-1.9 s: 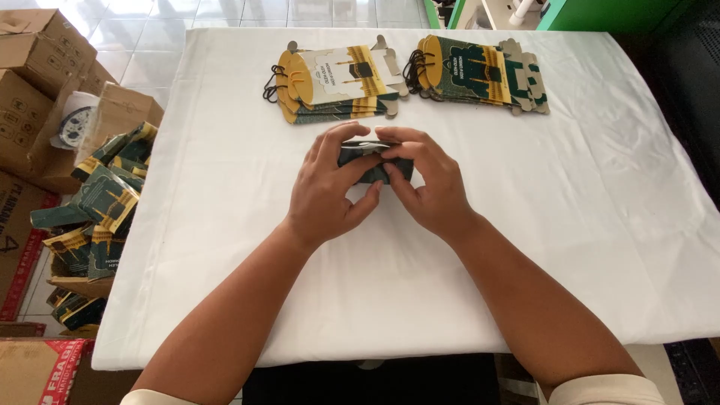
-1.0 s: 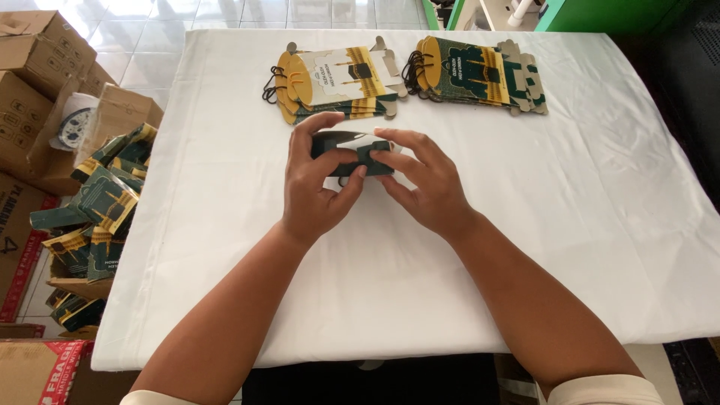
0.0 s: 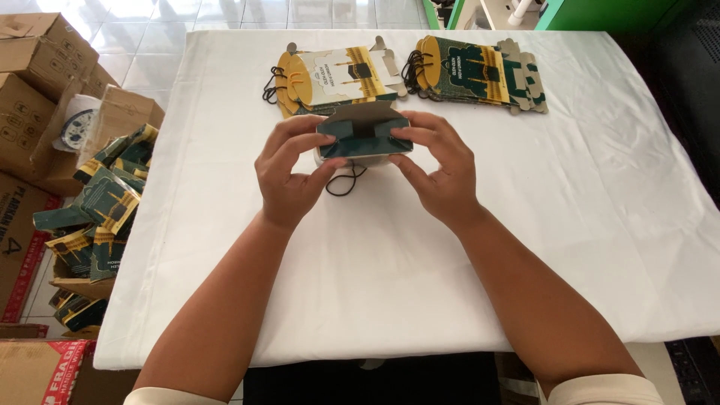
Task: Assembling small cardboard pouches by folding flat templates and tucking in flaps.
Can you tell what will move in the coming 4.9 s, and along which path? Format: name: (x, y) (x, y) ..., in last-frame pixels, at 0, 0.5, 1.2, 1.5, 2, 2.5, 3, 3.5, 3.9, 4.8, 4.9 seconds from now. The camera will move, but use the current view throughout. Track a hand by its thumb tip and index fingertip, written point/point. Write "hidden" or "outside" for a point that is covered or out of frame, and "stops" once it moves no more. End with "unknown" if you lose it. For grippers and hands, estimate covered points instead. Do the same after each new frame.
green and gold cardboard pouch: (363, 135) (361, 143) (375, 158) (379, 160) (382, 161) (379, 158) (365, 149) (372, 160) (370, 158) (360, 89) (367, 88)
left hand: (347, 157)/(331, 139) (341, 162)/(311, 121) (388, 204)/(369, 162) (384, 205)/(370, 168) (386, 200)/(367, 164) (388, 195)/(367, 160) (369, 175)/(330, 107) (376, 187)/(351, 132) (368, 182)/(353, 143) (343, 147)/(301, 117) (360, 157)/(317, 113)
right hand: (392, 153)/(394, 132) (374, 176)/(385, 135) (395, 182)/(401, 121) (390, 175)/(385, 138) (386, 163)/(399, 139) (372, 182)/(394, 130) (391, 174)/(402, 116) (388, 178)/(384, 137) (387, 176)/(383, 144) (361, 193)/(354, 180) (375, 162)/(372, 145)

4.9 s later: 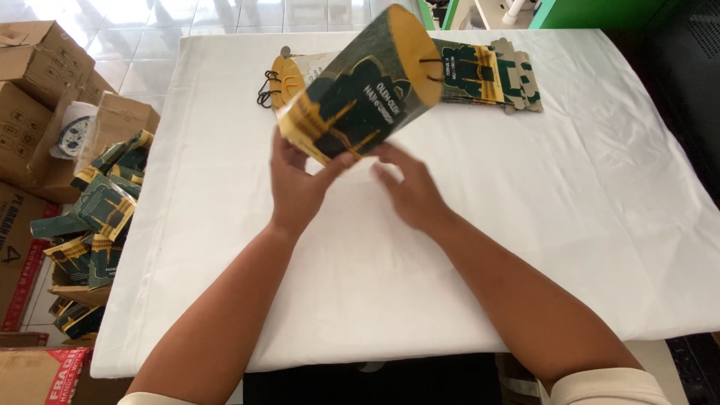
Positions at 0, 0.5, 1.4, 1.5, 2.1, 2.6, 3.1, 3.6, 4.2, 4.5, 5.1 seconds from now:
green and gold cardboard pouch: (360, 90) (359, 151) (365, 153) (361, 151) (381, 181) (360, 151) (362, 158) (360, 158) (362, 151) (373, 151) (354, 150)
left hand: (355, 159)/(311, 117) (370, 178)/(321, 116) (372, 188)/(337, 122) (372, 184)/(333, 118) (385, 205)/(372, 146) (379, 183)/(320, 105) (352, 162)/(340, 142) (350, 162)/(327, 142) (361, 176)/(343, 133) (383, 197)/(360, 133) (342, 165)/(342, 130)
right hand: (370, 164)/(367, 147) (375, 169)/(396, 118) (394, 173)/(391, 173) (477, 146)/(458, 150) (401, 183)/(390, 163) (388, 154)/(380, 124) (389, 150)/(386, 131) (392, 151)/(391, 134) (370, 188)/(390, 128) (372, 213)/(365, 152) (359, 204)/(350, 154)

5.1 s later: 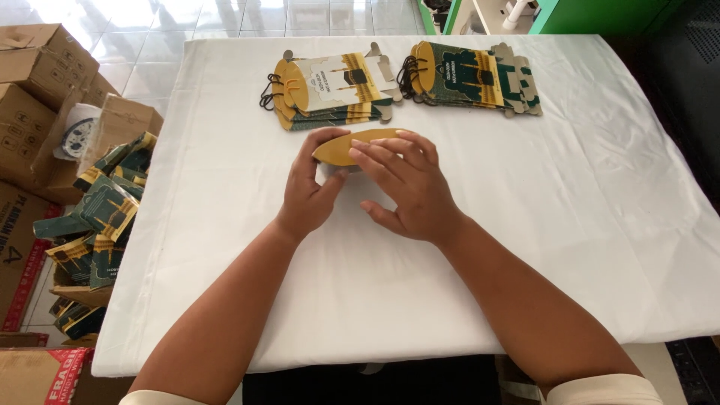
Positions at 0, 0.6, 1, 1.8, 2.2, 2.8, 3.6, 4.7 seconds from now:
green and gold cardboard pouch: (354, 152) (360, 160) (365, 173) (375, 169) (367, 157) (360, 167) (328, 122) hidden
left hand: (343, 166)/(343, 132) (336, 154)/(346, 149) (364, 169)/(353, 166) (373, 187)/(365, 156) (367, 173)/(352, 148) (370, 184)/(361, 153) (318, 140)/(273, 106) (79, 144)/(51, 137)
right hand: (359, 205)/(351, 156) (405, 144)/(385, 141) (369, 165)/(372, 157) (381, 155)/(385, 154) (382, 166)/(402, 125) (373, 165)/(380, 164) (351, 217)/(350, 187) (361, 202)/(353, 181)

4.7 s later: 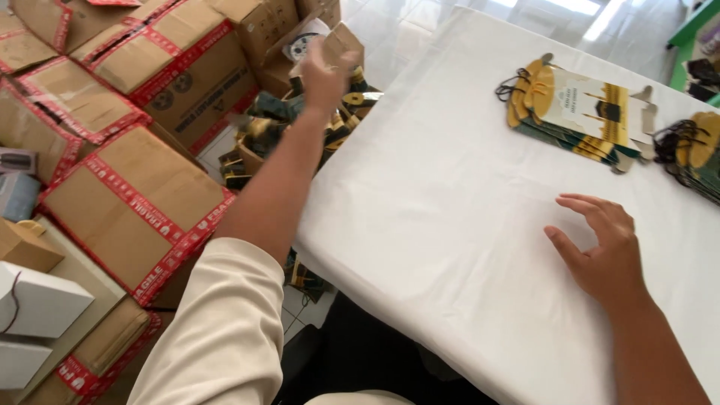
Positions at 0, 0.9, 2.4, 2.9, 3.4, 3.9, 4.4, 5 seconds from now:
green and gold cardboard pouch: (703, 152) outside (561, 145) (592, 178) (588, 189) (594, 185) (594, 176) (588, 184)
left hand: (351, 52)/(335, 38) (546, 196)/(550, 181) (552, 142)/(561, 117) (569, 180)/(579, 164) (612, 217)/(622, 142) (594, 209)/(632, 154) (597, 232)/(609, 137) (599, 202)/(599, 181)
right hand: (551, 229)/(558, 205) outside (613, 196)/(623, 187) (642, 206)/(683, 178) (645, 208)/(663, 209) (623, 224)/(652, 214) (642, 209)/(681, 181) (633, 214)/(630, 199)

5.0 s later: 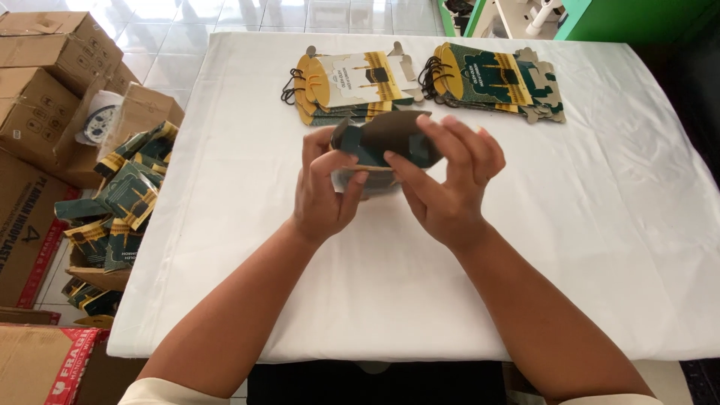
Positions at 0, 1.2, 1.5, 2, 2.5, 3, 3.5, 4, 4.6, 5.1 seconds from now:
green and gold cardboard pouch: (380, 150) (374, 146) (400, 136) (399, 135) (396, 135) (387, 128) (377, 129) (398, 132) stops
left hand: (363, 175)/(353, 158) (344, 133)/(360, 113) (401, 194)/(396, 152) (390, 174)/(378, 142) (385, 174)/(387, 161) (378, 174)/(384, 159) (346, 150)/(303, 95) (385, 166)/(375, 139) (400, 182)/(404, 163) (391, 178)/(391, 155)
right hand: (392, 170)/(387, 159) (397, 184)/(424, 140) (384, 186)/(411, 141) (392, 170)/(401, 139) (400, 174)/(408, 145) (380, 186)/(392, 150) (414, 159)/(427, 132) (412, 142)/(421, 111) (403, 178)/(398, 154) (398, 175)/(409, 162)

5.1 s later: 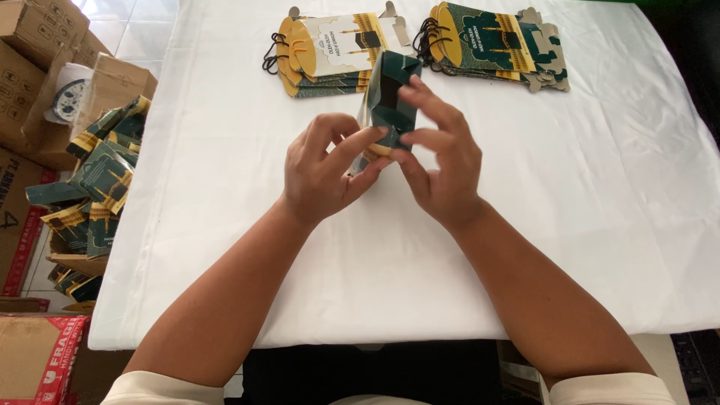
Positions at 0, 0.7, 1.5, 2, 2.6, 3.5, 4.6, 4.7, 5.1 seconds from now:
green and gold cardboard pouch: (389, 107) (382, 111) (379, 108) (396, 135) (394, 138) (395, 133) (368, 135) stops
left hand: (383, 156)/(383, 130) (378, 162)/(375, 147) (349, 139)/(338, 111) (366, 156)/(377, 126) (382, 159)/(351, 151) (380, 157)/(354, 151) (370, 149)/(372, 139) (373, 151)/(375, 138) (375, 153)/(372, 146)
right hand: (392, 153)/(404, 137) (389, 160)/(381, 151) (435, 119)/(423, 97) (381, 149)/(395, 145) (388, 136)/(394, 141) (389, 145)/(401, 152) (384, 143)/(386, 124) (385, 142)/(387, 126) (381, 145)/(378, 124)

